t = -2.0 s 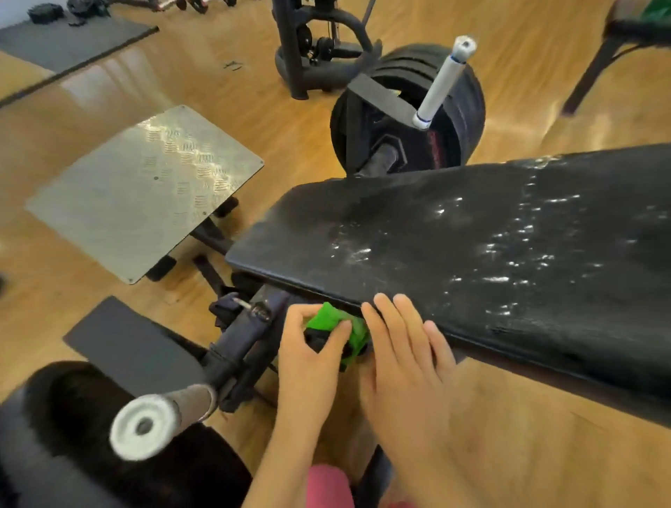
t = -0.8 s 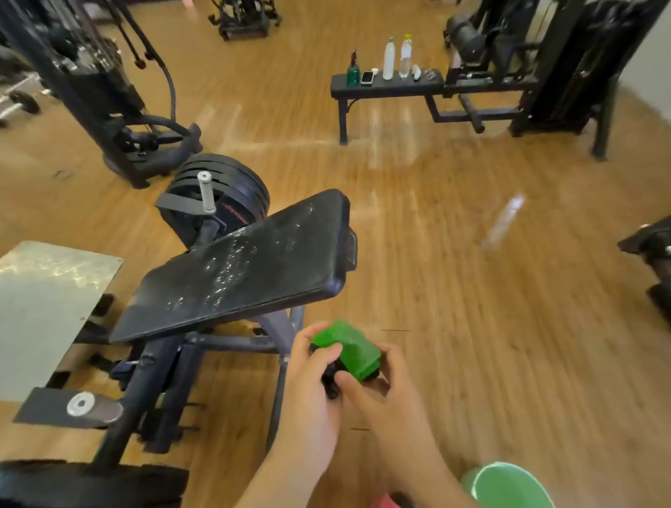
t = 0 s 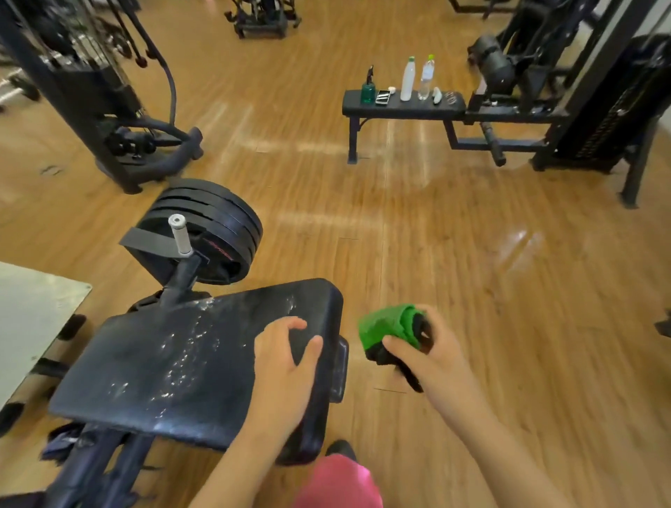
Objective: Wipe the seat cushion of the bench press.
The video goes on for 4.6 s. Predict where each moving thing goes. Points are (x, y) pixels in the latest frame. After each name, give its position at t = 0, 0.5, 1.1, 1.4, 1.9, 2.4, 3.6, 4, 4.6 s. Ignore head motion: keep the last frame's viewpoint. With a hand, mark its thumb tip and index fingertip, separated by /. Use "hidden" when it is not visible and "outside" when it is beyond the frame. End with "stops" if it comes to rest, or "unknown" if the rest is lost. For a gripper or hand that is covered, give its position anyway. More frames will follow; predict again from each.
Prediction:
green and black cleaning cloth: (394, 338) (347, 277) (342, 286) (339, 284) (318, 282) (341, 279) (313, 283) (293, 281) (287, 283)
left hand: (316, 337)/(311, 321) (314, 295)/(300, 285) (303, 288)/(288, 297) (323, 286)/(308, 287) (323, 288)/(309, 290) (324, 288)/(310, 290) (317, 284)/(299, 285) (305, 290)/(285, 297) (238, 287)/(224, 289)
right hand: (383, 337)/(391, 319) (335, 280)/(332, 269) (337, 287)/(331, 283) (336, 285)/(327, 279) (315, 284)/(304, 279) (337, 282)/(323, 273) (313, 288)/(296, 282) (292, 286)/(276, 281) (291, 289)/(269, 283)

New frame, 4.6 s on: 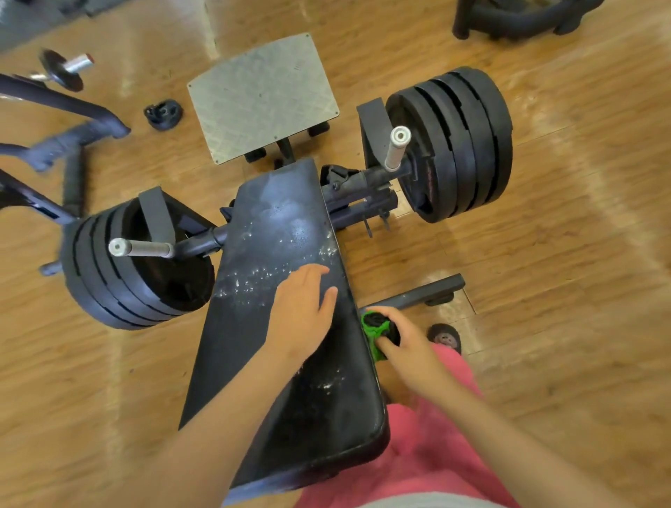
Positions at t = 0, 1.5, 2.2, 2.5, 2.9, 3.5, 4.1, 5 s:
green and black cleaning cloth: (379, 333) (364, 290) (364, 280) (348, 239) (356, 257) (341, 225) (340, 224) (335, 204)
left hand: (331, 287)/(326, 269) (337, 286)/(340, 275) (337, 285)/(337, 278) (325, 244)/(324, 240) (307, 198)/(304, 195) (312, 206)/(311, 203) stops
right hand: (378, 340)/(362, 314) (358, 295)/(358, 271) (355, 288)/(351, 266) (341, 243)/(337, 230) (349, 266)/(343, 247) (336, 229)/(331, 216) (336, 225)/(331, 212) (331, 207)/(325, 196)

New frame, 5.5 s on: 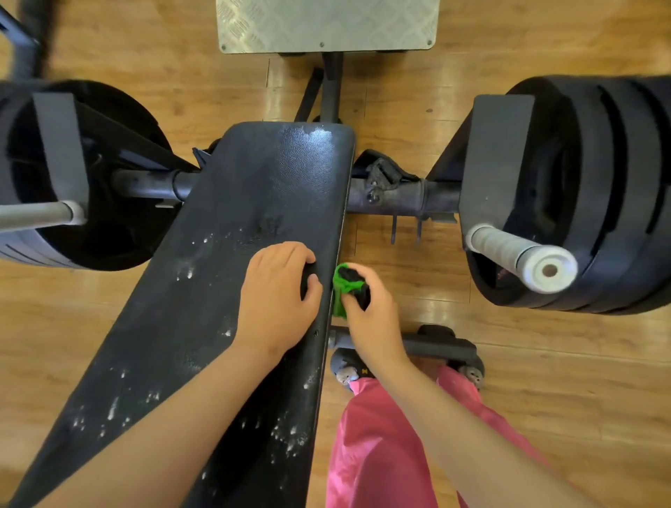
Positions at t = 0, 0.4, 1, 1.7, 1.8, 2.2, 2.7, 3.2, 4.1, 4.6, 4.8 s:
green and black cleaning cloth: (349, 288) (356, 252) (360, 205) (360, 200) (357, 221) (352, 273) (361, 195) (363, 194) (368, 166) (367, 150) (368, 156)
left hand: (309, 276)/(309, 265) (313, 245)/(313, 235) (316, 210)/(319, 198) (316, 208)/(318, 196) (315, 208)/(317, 195) (317, 211)/(318, 199) (318, 212)/(319, 200) (317, 208)/(318, 193) (308, 168)/(308, 162) stops
right hand: (341, 293)/(338, 264) (347, 255)/(347, 230) (356, 208)/(355, 188) (356, 201)/(354, 183) (351, 220)/(349, 201) (344, 277)/(339, 252) (360, 199)/(356, 180) (358, 202)/(356, 184) (363, 170)/(368, 161) (366, 148)/(370, 143) (364, 154)/(368, 149)

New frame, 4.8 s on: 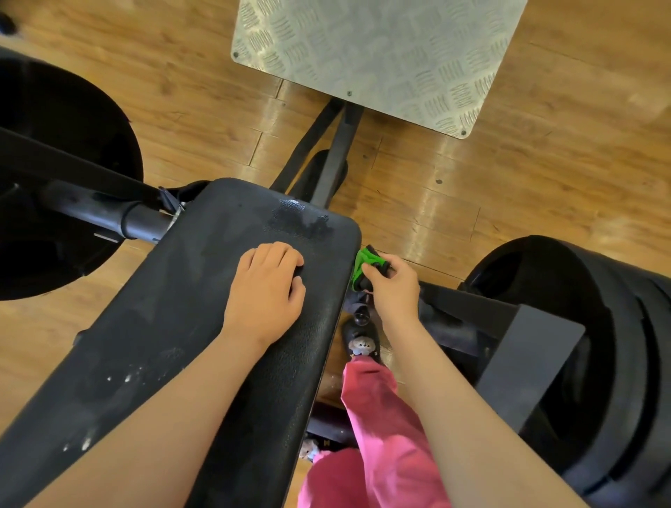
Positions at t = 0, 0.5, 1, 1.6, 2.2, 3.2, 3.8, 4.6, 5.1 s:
green and black cleaning cloth: (368, 266) (367, 217) (358, 217) (318, 197) (257, 175) (193, 186) (246, 174) (366, 221) (334, 283)
left hand: (294, 278)/(296, 270) (260, 239)/(261, 227) (211, 217)/(170, 226) (210, 215)/(173, 226) (208, 214)/(173, 227) (208, 212)/(179, 226) (207, 212)/(179, 228) (199, 219)/(168, 223) (68, 416)/(32, 380)
right hand: (364, 264)/(370, 256) (360, 214)/(361, 206) (347, 209)/(347, 207) (309, 198)/(315, 191) (248, 175)/(254, 170) (183, 191)/(175, 188) (238, 178)/(239, 172) (357, 217)/(360, 219) (317, 280)/(325, 269)

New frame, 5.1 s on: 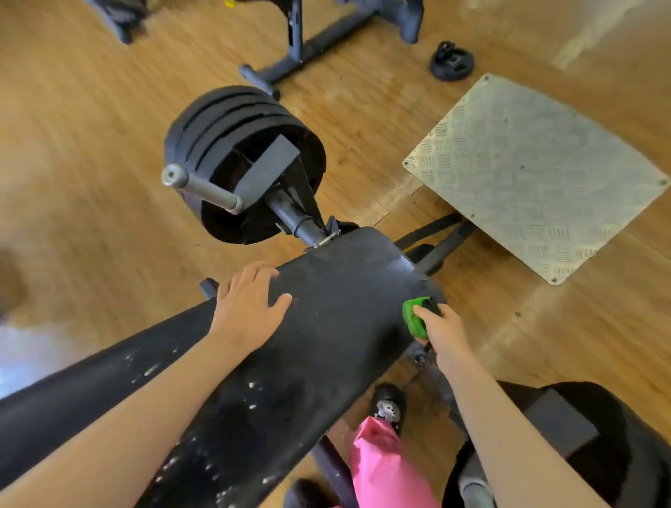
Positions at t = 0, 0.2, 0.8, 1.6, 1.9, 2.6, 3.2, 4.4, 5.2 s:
green and black cleaning cloth: (420, 316) (344, 343) outside outside outside outside outside outside outside
left hand: (288, 289)/(277, 267) (179, 365)/(168, 332) outside outside outside outside outside outside outside
right hand: (412, 307)/(417, 306) (338, 328)/(337, 330) outside outside outside outside outside outside outside

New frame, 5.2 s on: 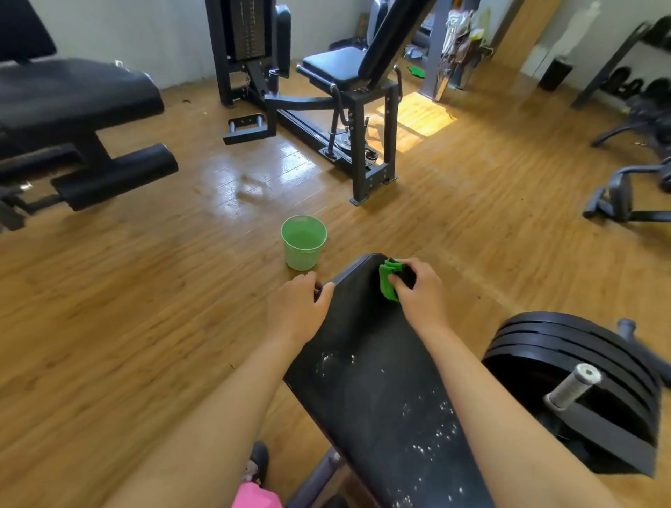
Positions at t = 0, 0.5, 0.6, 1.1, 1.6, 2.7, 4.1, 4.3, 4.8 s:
green and black cleaning cloth: (395, 279) (339, 303) (350, 289) (329, 310) (384, 293) (393, 323) (334, 296) (319, 325) (329, 332)
left hand: (329, 280)/(319, 299) (283, 307)/(290, 327) (285, 306)/(291, 324) (282, 309)/(296, 315) (281, 310)/(295, 320) (280, 310)/(293, 323) (283, 310)/(293, 325) (285, 305)/(300, 321) (346, 348)/(343, 286)
right hand: (390, 275)/(392, 265) (335, 303)/(332, 283) (348, 290)/(344, 272) (329, 315)/(324, 291) (380, 296)/(382, 279) (396, 332)/(396, 312) (333, 296)/(335, 274) (319, 327)/(313, 299) (320, 341)/(328, 303)

